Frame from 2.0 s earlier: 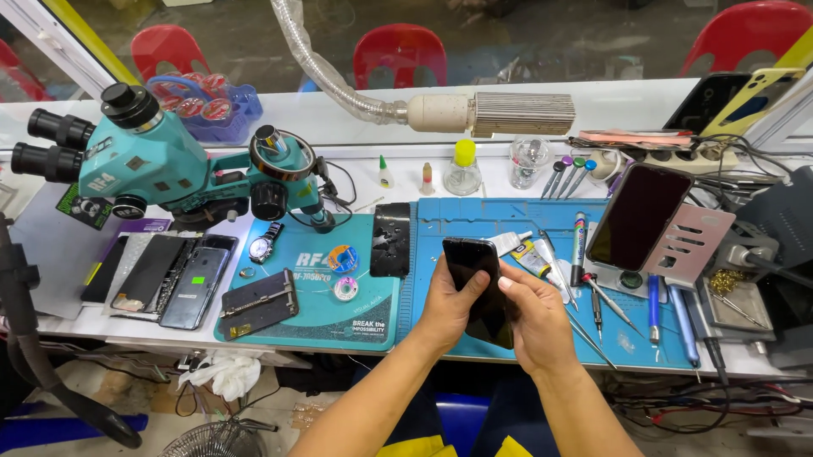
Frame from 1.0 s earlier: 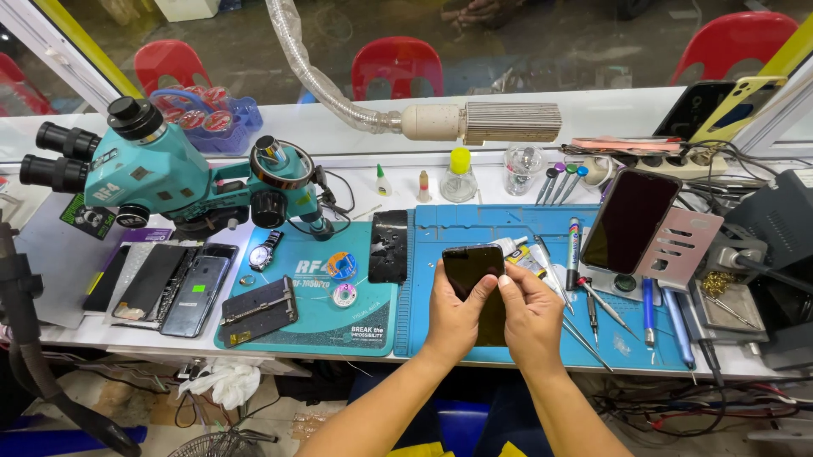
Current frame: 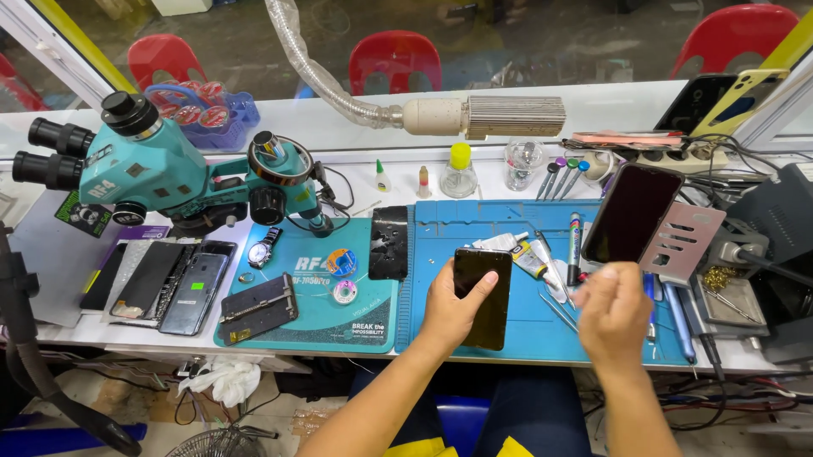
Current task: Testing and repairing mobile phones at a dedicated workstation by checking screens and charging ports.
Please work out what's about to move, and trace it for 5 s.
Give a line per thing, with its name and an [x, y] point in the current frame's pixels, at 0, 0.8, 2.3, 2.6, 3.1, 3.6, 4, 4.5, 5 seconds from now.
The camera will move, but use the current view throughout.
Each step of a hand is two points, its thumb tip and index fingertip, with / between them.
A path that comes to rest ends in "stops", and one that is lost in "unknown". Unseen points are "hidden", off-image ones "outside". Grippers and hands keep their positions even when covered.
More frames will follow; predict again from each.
black smartphone with green sticker on its back: [483, 298] [483, 299] [493, 294] [492, 292] [478, 288] [481, 276] [480, 293] [468, 287] [468, 287]
left hand: [494, 276]/[484, 268] [495, 267]/[483, 277] [503, 266]/[483, 277] [502, 264]/[480, 275] [487, 267]/[472, 252] [490, 269]/[478, 250] [491, 271]/[478, 255] [469, 251]/[468, 256] [469, 244]/[467, 254]
right hand: [610, 272]/[596, 289] [511, 273]/[506, 251] [514, 267]/[530, 238] [515, 264]/[527, 242] [512, 268]/[500, 266] [506, 257]/[501, 245] [509, 263]/[506, 263] [624, 341]/[615, 339] [623, 354]/[632, 350]

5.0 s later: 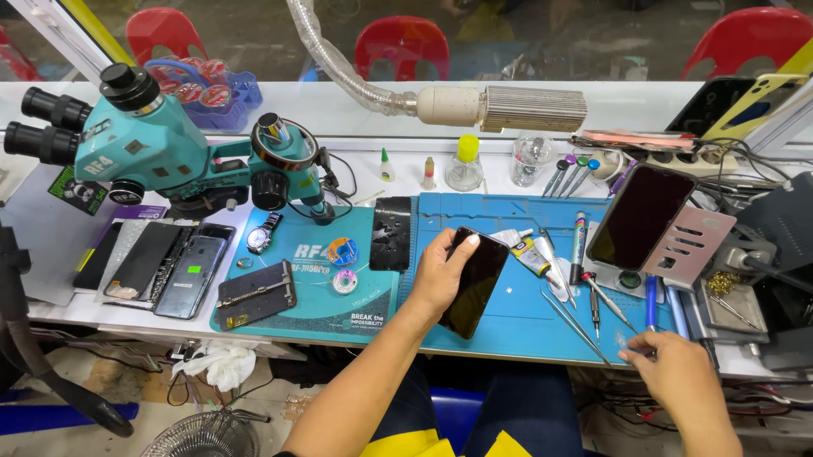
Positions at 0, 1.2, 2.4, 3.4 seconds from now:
black smartphone with green sticker on its back: [473, 283] [503, 291] [489, 306] [502, 279]
left hand: [475, 239]/[473, 249] [501, 265]/[506, 261] [495, 289]/[495, 268] [502, 265]/[506, 243]
right hand: [623, 356]/[632, 352] [528, 262]/[522, 242] [526, 250]/[529, 255] [603, 307]/[598, 301]

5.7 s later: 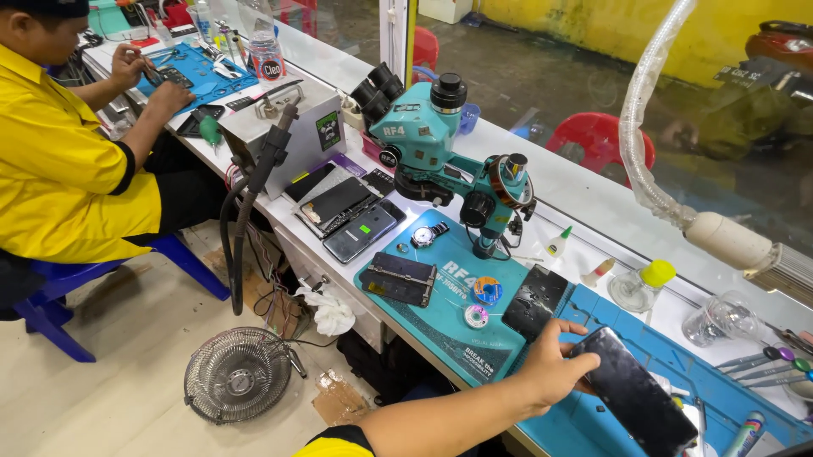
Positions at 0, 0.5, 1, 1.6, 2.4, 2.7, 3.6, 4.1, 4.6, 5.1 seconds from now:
black smartphone with green sticker on its back: [633, 394] [627, 402] [608, 404] [634, 425] [647, 404] [608, 378] [594, 370] [600, 367] [592, 359] [593, 368]
left hand: [596, 360]/[585, 338] [615, 438]/[608, 402] [626, 404]/[607, 380] [644, 419]/[636, 399] [618, 381]/[617, 360] [618, 397]/[605, 365] [609, 389]/[582, 342] [620, 388]/[584, 338] [620, 387]/[582, 337] [621, 395]/[586, 345]

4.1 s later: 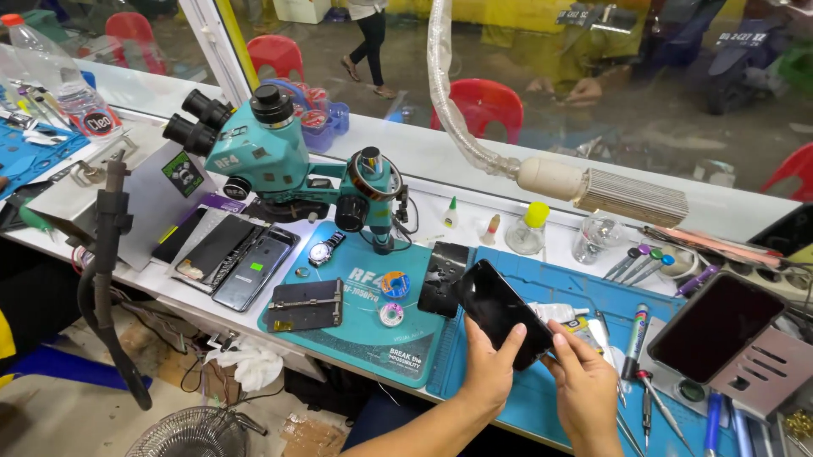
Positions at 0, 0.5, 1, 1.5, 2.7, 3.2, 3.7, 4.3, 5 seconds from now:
left hand: [520, 327]/[483, 292] [519, 326]/[479, 292] [522, 333]/[485, 298] [525, 335]/[483, 299] [525, 333]/[492, 294] [528, 330]/[491, 289] [530, 339]/[505, 318] [520, 332]/[493, 304] [531, 333]/[493, 303]
right hand: [559, 338]/[552, 323] [545, 331]/[544, 315] [547, 334]/[546, 323] [551, 336]/[551, 324] [574, 340]/[568, 338] [554, 338]/[551, 325] [545, 340]/[541, 334] [541, 331]/[539, 324] [600, 345]/[591, 348]

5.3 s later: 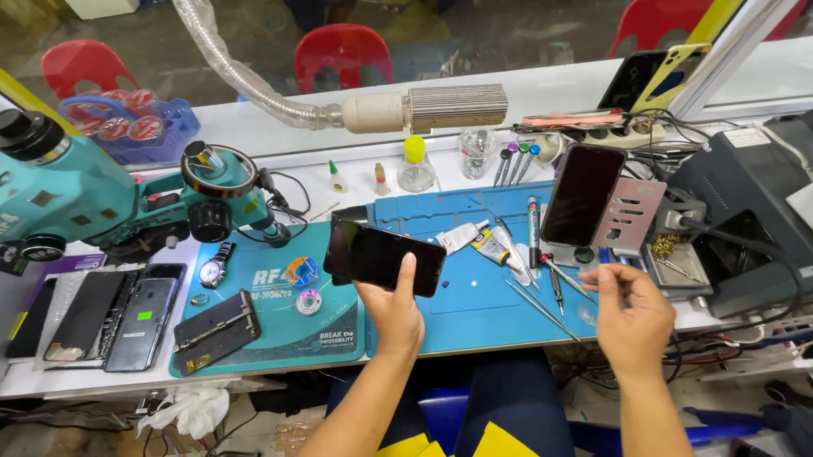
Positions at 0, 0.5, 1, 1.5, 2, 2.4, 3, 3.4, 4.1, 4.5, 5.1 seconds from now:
black smartphone with green sticker on its back: [385, 259] [401, 255] [417, 255] [418, 258] [427, 265] [449, 267] [419, 266] [427, 270] [433, 270] [423, 271] [417, 262]
left hand: [413, 256]/[369, 244] [425, 256]/[383, 236] [426, 261]/[411, 237] [420, 258]/[395, 239] [400, 263]/[396, 228] [434, 289]/[436, 272] [437, 293]/[421, 268] [438, 280]/[430, 266] [417, 261]/[461, 263] [400, 256]/[446, 263] [401, 263]/[439, 255]
right hand: [602, 268]/[597, 271] [604, 310]/[612, 314] [578, 287]/[577, 284] [450, 285]/[459, 275] [468, 275]/[470, 275] [494, 253]/[502, 223] [547, 313]/[542, 341] [741, 378]/[738, 370] [680, 356]/[687, 357] [696, 358]/[700, 364] [614, 448]/[615, 442]

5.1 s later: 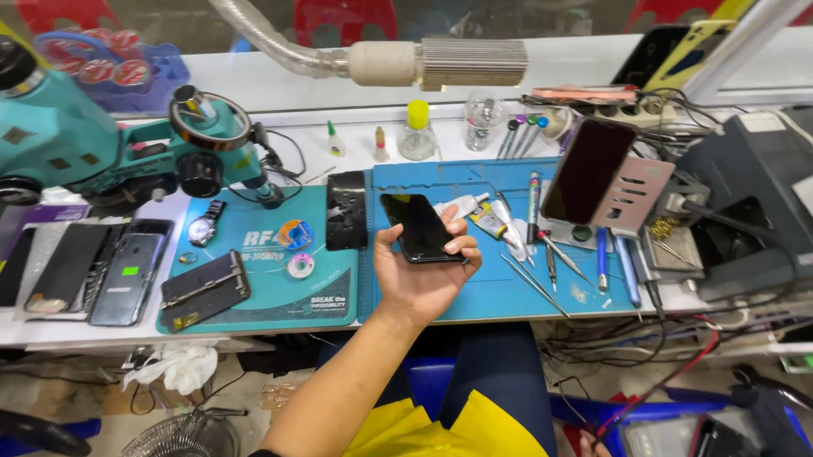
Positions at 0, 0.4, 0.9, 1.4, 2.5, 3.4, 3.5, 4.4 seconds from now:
black smartphone with green sticker on its back: [420, 228] [538, 325] [509, 291] [508, 314] [411, 235] [411, 228] [424, 233] [437, 236]
black charging cable: [574, 409] [645, 396] [603, 316] [647, 418] [455, 277] [458, 306] [462, 326] [456, 312]
left hand: [403, 228]/[443, 223] [534, 353]/[582, 329] [505, 303]/[549, 282] [506, 328]/[540, 307] [409, 237]/[434, 206] [418, 244]/[438, 207] [427, 246]/[458, 228] [433, 249]/[435, 227]
right hand: [590, 421]/[592, 415] [708, 361]/[674, 359] [596, 444]/[585, 374] [685, 452]/[653, 436] [460, 280]/[442, 262] [451, 287]/[441, 277] [447, 278]/[439, 273] [474, 286]/[465, 271]

